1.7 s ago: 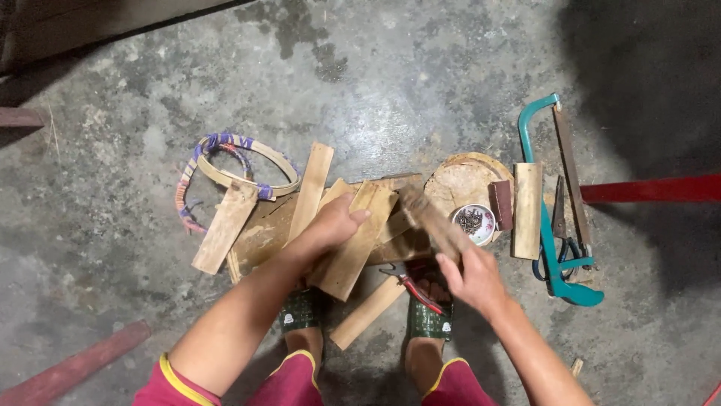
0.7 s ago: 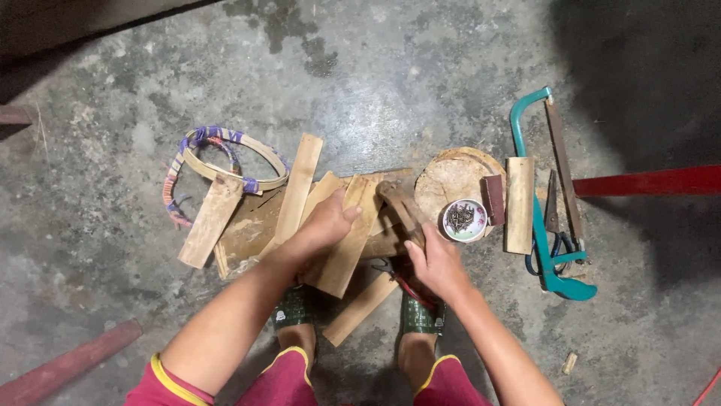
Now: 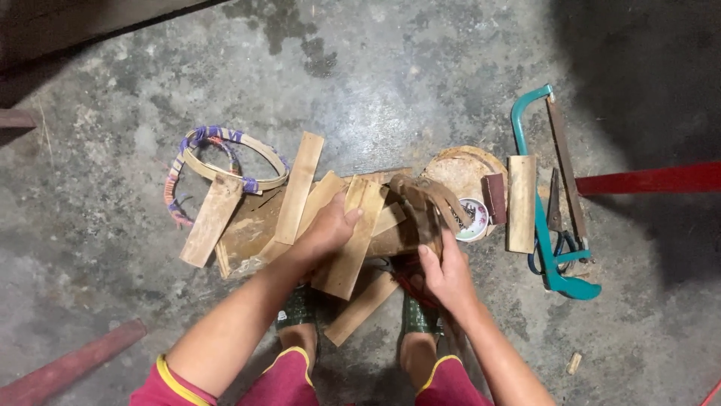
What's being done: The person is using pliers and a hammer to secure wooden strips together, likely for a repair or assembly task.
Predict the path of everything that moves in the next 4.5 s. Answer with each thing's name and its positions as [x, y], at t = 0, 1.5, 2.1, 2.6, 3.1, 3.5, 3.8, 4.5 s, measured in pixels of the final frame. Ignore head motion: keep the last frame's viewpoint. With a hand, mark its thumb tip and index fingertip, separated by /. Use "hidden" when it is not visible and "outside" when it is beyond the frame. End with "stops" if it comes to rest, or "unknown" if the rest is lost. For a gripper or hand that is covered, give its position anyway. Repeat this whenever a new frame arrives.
claw hammer with wooden handle: [428, 223] [421, 211] [519, 327] [509, 324] stops
red-handled pliers: [406, 282] [406, 282] [406, 282] [410, 269] [456, 298] [414, 295] [427, 294] [405, 287]
wide bamboo strip: [354, 239] [356, 242] [315, 257] [337, 292] [331, 297] [343, 304] [347, 304] [354, 310]
left hand: [359, 211]/[346, 203] [359, 215]/[346, 207] [334, 198]/[366, 222] [339, 268]/[372, 276] [337, 273]/[363, 281] [351, 289]/[377, 296] [351, 285]/[384, 290] [369, 313]/[372, 309]
right hand: [421, 251]/[430, 222] [415, 234]/[423, 207] [504, 340]/[529, 323] [396, 301]/[401, 267] [443, 310]/[426, 284] [407, 298]/[392, 304] [427, 300]/[432, 305] [399, 280]/[395, 293]

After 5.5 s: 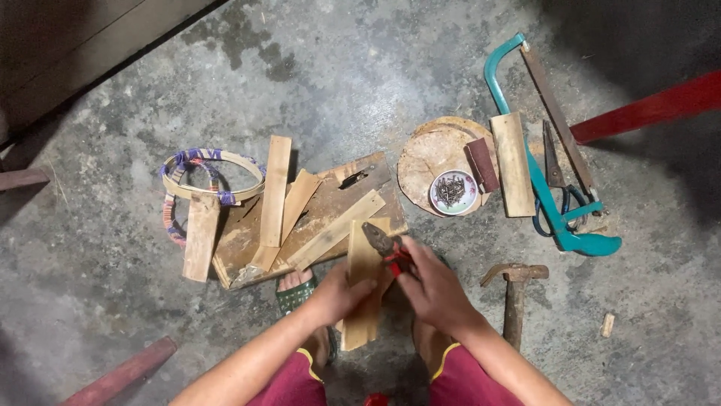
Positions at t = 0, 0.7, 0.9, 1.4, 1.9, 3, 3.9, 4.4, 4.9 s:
red-handled pliers: [392, 253] [393, 263] [389, 255] [389, 258] [392, 259] [390, 243] [397, 243] [404, 268] [404, 258]
wide bamboo strip: [364, 283] [360, 279] [372, 285] [370, 289] [368, 290] [365, 273] [359, 294] [354, 243] [359, 246]
left hand: [378, 286]/[374, 280] [379, 284]/[385, 269] [380, 296]/[395, 273] [386, 300]/[396, 291] [385, 301]/[388, 295] [369, 242]/[361, 212] [363, 240]/[380, 226] [375, 251]/[349, 207] [367, 258]/[345, 207]
right hand: [395, 277]/[397, 237] [400, 266]/[404, 258] [391, 272]/[404, 249] [406, 262]/[404, 260] [395, 279]/[402, 259] [395, 270]/[391, 259] [398, 240]/[409, 225] [405, 295]/[386, 271] [398, 277]/[404, 261]

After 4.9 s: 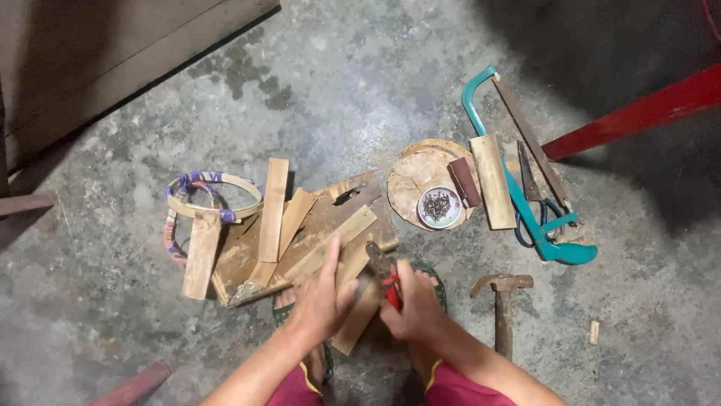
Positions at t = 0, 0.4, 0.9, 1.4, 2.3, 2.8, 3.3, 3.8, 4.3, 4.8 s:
red-handled pliers: [386, 276] [485, 241] [437, 231] [465, 245] [443, 272] [486, 245] stops
wide bamboo strip: [347, 273] [295, 312] [317, 267] [317, 254] [301, 239] [306, 228] stops
light brown bamboo strip: [357, 320] [357, 320] [357, 320] [357, 320] [357, 320] [351, 322] [320, 285] [346, 260] stops
pale bamboo strip: [492, 182] [492, 182] [492, 182] [492, 182] [492, 182] [492, 182] [492, 182] [489, 176] [450, 244] [392, 290]
left hand: [354, 282]/[332, 235] [269, 267]/[317, 291] [301, 234]/[308, 218] [301, 246]/[300, 225] [291, 283]/[287, 250] [283, 318]/[289, 295] [273, 317]/[281, 324] [269, 311]/[278, 305] [336, 264]/[341, 241] [353, 267]/[364, 244]
right hand: [384, 300]/[389, 284] [473, 256]/[483, 237] [441, 233]/[438, 234] [475, 245]/[479, 235] [450, 287]/[446, 268] [377, 311]/[368, 299] [345, 280]/[346, 260] [485, 212]/[499, 182] [469, 272]/[449, 244] [427, 311]/[402, 286]

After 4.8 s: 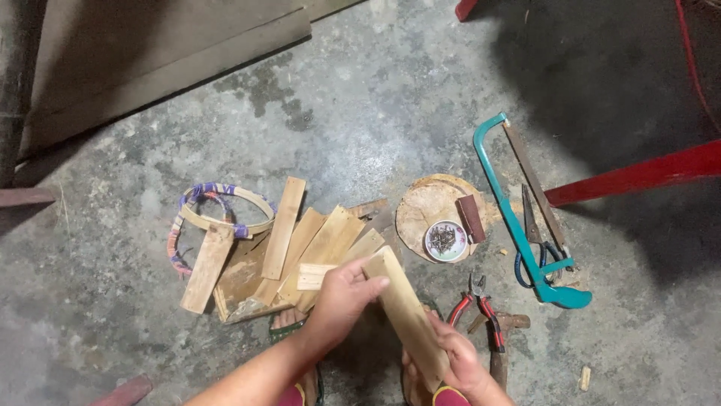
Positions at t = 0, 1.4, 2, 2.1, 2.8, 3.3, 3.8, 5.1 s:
claw hammer with wooden handle: [498, 356] [547, 354] [400, 250] [398, 251] [402, 245] [405, 243] [402, 242] [527, 369]
red-handled pliers: [477, 304] [477, 304] [477, 304] [477, 304] [477, 304] [477, 304] [477, 304] [512, 264]
pale bamboo strip: [407, 314] [348, 269] [342, 270] [342, 270] [343, 270] [344, 268] [341, 267] [350, 309]
left hand: [381, 287]/[390, 266] [345, 270]/[345, 260] [345, 265]/[344, 251] [347, 264]/[347, 251] [347, 265]/[345, 251] [349, 264]/[346, 250] [345, 263]/[344, 248] [341, 319]/[369, 310]
right hand: [437, 338]/[412, 311] [541, 384]/[547, 370] [409, 282]/[409, 251] [405, 283]/[409, 257] [389, 257]/[380, 212] [402, 262]/[408, 231] [401, 267]/[405, 222] [495, 286]/[497, 261]

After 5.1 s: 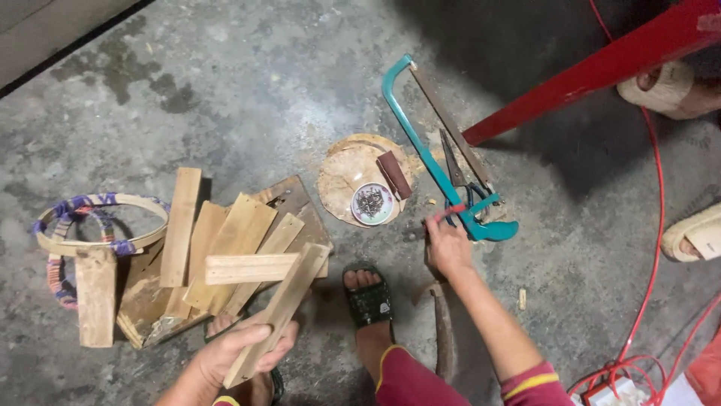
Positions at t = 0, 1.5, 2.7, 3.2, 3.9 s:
red-handled pliers: [446, 217] [403, 350] [426, 338] [425, 367] outside
pale bamboo strip: [278, 312] outside [369, 405] [370, 391] outside
left hand: [265, 328]/[300, 307] outside outside outside/[400, 386] [343, 374]/[366, 358]
right hand: [434, 241]/[431, 217] [426, 368]/[421, 326] [434, 387]/[437, 352] outside/[424, 384] outside

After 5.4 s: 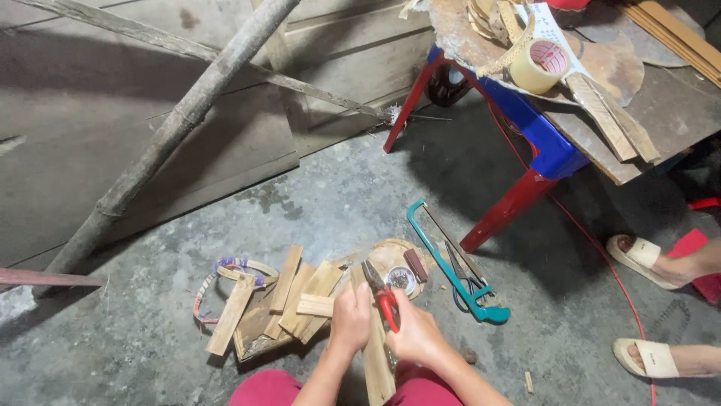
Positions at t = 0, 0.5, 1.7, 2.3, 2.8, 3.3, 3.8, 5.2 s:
red-handled pliers: [383, 295] [377, 288] [378, 288] [382, 282] [369, 275] [372, 279] [363, 273] [395, 292]
pale bamboo strip: [373, 344] [363, 322] [356, 287] [339, 327] [350, 317] [348, 282] [338, 314] [353, 308]
left hand: [363, 287]/[368, 300] [365, 275]/[357, 259] [365, 274]/[348, 252] [347, 271]/[355, 283] [343, 265]/[348, 291] [355, 268]/[344, 248] [336, 261]/[340, 257] [368, 288]/[362, 267]
right hand: [389, 330]/[390, 295] [381, 329]/[367, 290] [380, 327]/[364, 292] [400, 312]/[394, 271] [373, 307]/[378, 272] [378, 317]/[370, 278] [373, 319]/[371, 272] [401, 328]/[383, 295]

